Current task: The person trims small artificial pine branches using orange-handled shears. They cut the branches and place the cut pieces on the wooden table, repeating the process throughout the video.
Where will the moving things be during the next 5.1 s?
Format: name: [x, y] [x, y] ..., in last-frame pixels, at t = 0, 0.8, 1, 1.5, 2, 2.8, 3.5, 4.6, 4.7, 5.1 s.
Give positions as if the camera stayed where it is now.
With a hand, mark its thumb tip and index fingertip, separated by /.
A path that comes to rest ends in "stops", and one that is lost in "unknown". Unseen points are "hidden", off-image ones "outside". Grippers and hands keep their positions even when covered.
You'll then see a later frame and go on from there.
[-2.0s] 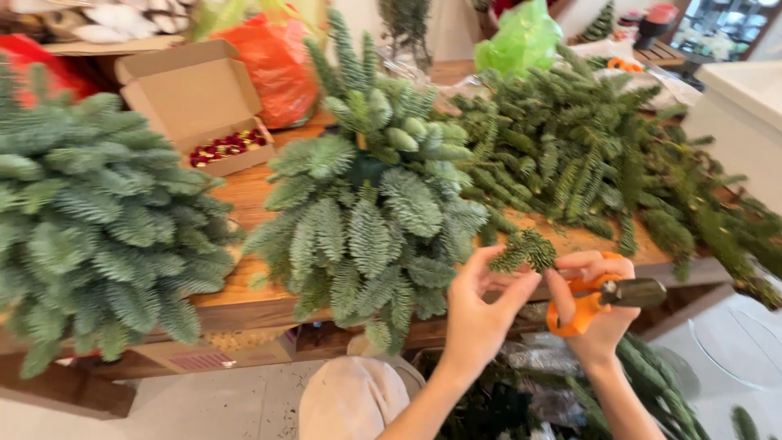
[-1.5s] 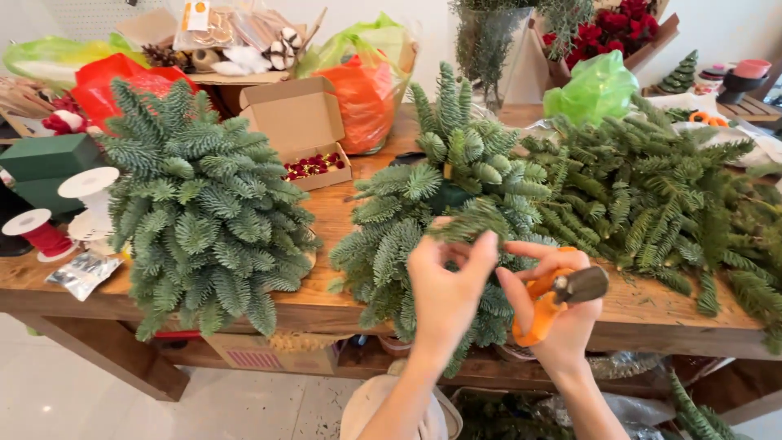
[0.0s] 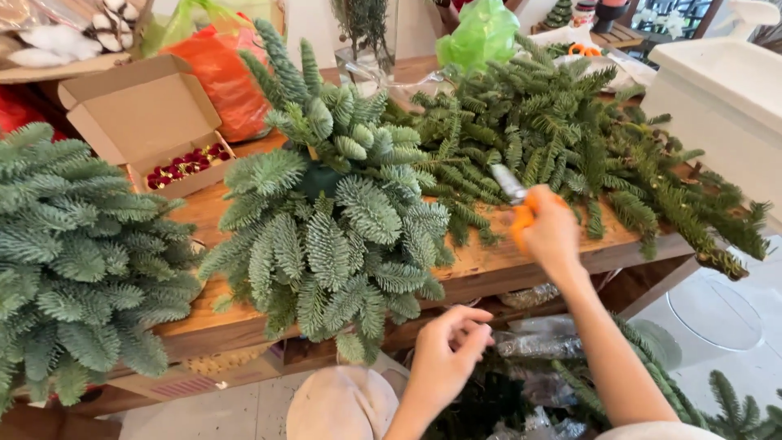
orange-handled shears: [519, 205] [563, 211] [555, 220] [598, 286] [527, 301] [536, 291] [537, 295] [497, 404] [494, 411] [478, 430]
small fir sprig: hidden [523, 193] [517, 198] [522, 259] [449, 284] [260, 224] [292, 208] [397, 366] [399, 372] [412, 379]
left hand: [485, 330]/[494, 322] [490, 300]/[492, 285] [506, 244]/[477, 227] [516, 272]/[504, 260] [467, 293]/[457, 302] [276, 212]/[261, 206] [309, 200]/[285, 192] [390, 370]/[372, 350] [395, 375]/[376, 355] [409, 384]/[390, 377]
right hand: [523, 212]/[521, 211] [529, 199]/[547, 200] [528, 204]/[540, 203] [582, 264]/[586, 265] [492, 288]/[505, 289] [502, 277]/[513, 280] [505, 282]/[514, 283] [466, 437]/[467, 380] outside/[465, 390] outside/[449, 427]

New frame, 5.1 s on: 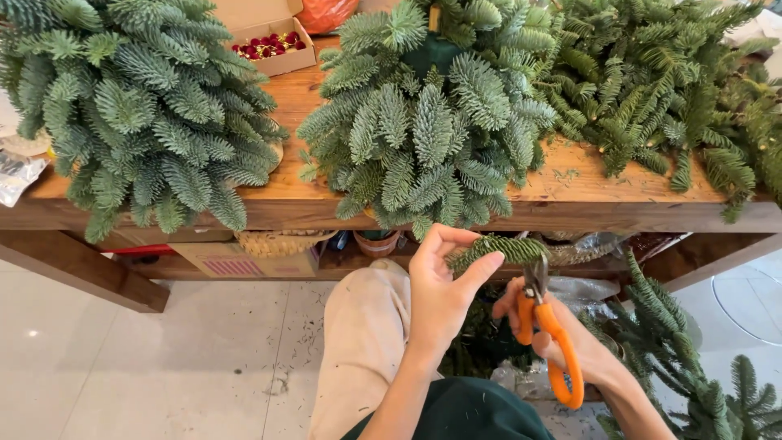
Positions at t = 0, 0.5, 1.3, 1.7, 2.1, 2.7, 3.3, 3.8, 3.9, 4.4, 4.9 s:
orange-handled shears: [544, 315] [550, 321] [547, 364] [561, 358] [563, 358] [559, 359] [558, 366] [558, 367] stops
small fir sprig: [501, 251] [522, 262] [510, 303] [514, 306] [521, 308] [516, 309] [521, 310] [522, 310] [521, 310] [515, 307] [503, 296]
left hand: [498, 254]/[477, 247] [519, 267]/[504, 263] [499, 295]/[497, 290] [507, 296]/[503, 284] [516, 297]/[512, 286] [511, 296]/[508, 284] [514, 295]/[513, 284] [515, 295]/[516, 285] [515, 296]/[516, 286] [511, 295]/[511, 285] [493, 281]/[491, 279]
right hand: [532, 324]/[508, 314] [527, 302]/[530, 326] [531, 362]/[533, 382] [536, 376]/[553, 355] [533, 378]/[556, 357] [538, 370]/[552, 366] [560, 365]/[542, 396] [558, 364]/[546, 396] [559, 361]/[543, 394] [547, 359]/[545, 384] [537, 377]/[547, 392]

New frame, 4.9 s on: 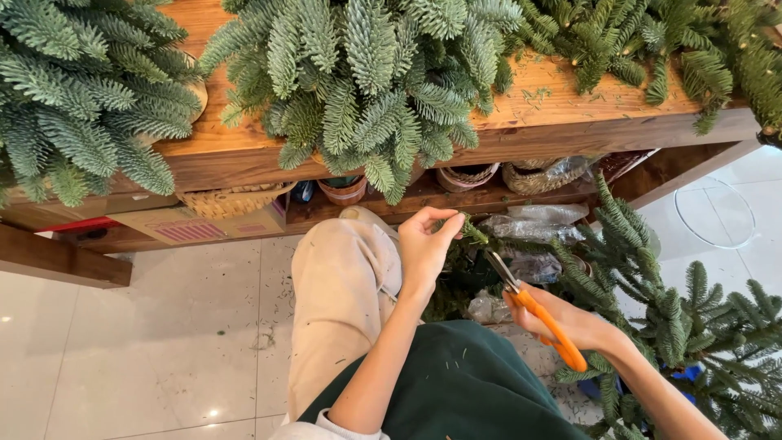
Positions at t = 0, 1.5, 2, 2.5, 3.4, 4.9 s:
orange-handled shears: [525, 299] hidden [551, 150] outside outside outside
small fir sprig: [473, 232] outside outside outside outside hidden
left hand: [462, 218]/[460, 215] outside outside outside outside outside

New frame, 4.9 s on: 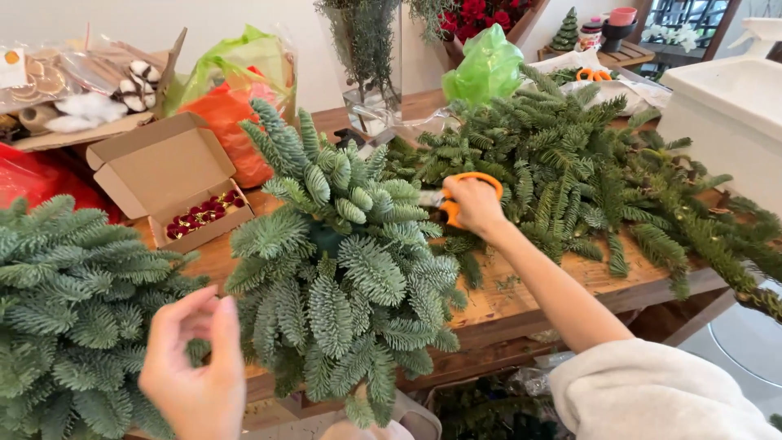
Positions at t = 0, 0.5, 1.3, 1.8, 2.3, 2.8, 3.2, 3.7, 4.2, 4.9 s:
orange-handled shears: [452, 200] [492, 127] [527, 209] [590, 307] [591, 373] [604, 370] [556, 357] [504, 354] [494, 419] outside
forked fir branch: hidden hidden [486, 186] [542, 236] [535, 279] [530, 305] [465, 326] [386, 340] [370, 347] [496, 397]
left hand: [223, 303]/[217, 292] [204, 318]/[199, 308] [273, 327]/[273, 316] [522, 320]/[515, 295] [538, 308]/[511, 293] [541, 341]/[504, 304] [461, 392]/[444, 320] [376, 380]/[333, 334] [348, 358]/[329, 337] [485, 403]/[462, 378]
right hand: [459, 201]/[453, 196] [489, 139]/[491, 133] [514, 211]/[522, 205] [555, 287]/[574, 288] [545, 351]/[574, 351] [568, 359]/[586, 344] [524, 348]/[533, 341] [458, 355]/[475, 341] [485, 407]/[464, 386] outside

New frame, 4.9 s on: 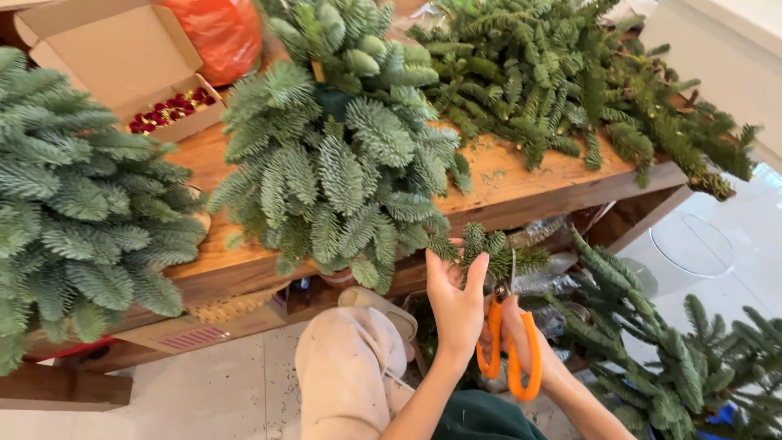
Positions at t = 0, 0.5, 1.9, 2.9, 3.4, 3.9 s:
orange-handled shears: [508, 324] [516, 362] [529, 362] [530, 362] [527, 361] [522, 293]
forked fir branch: [489, 251] [490, 299] [479, 300] [480, 294] [474, 292] [482, 270]
left hand: [480, 254]/[457, 241] [480, 297]/[462, 319] [471, 295]/[457, 286] [471, 296]/[467, 285] [469, 289]/[458, 281] [488, 287]/[468, 279]
right hand: [502, 295]/[487, 335] [489, 352]/[509, 369] [507, 366]/[524, 368] [516, 359]/[524, 378] [515, 366]/[525, 379] [501, 297]/[520, 285]

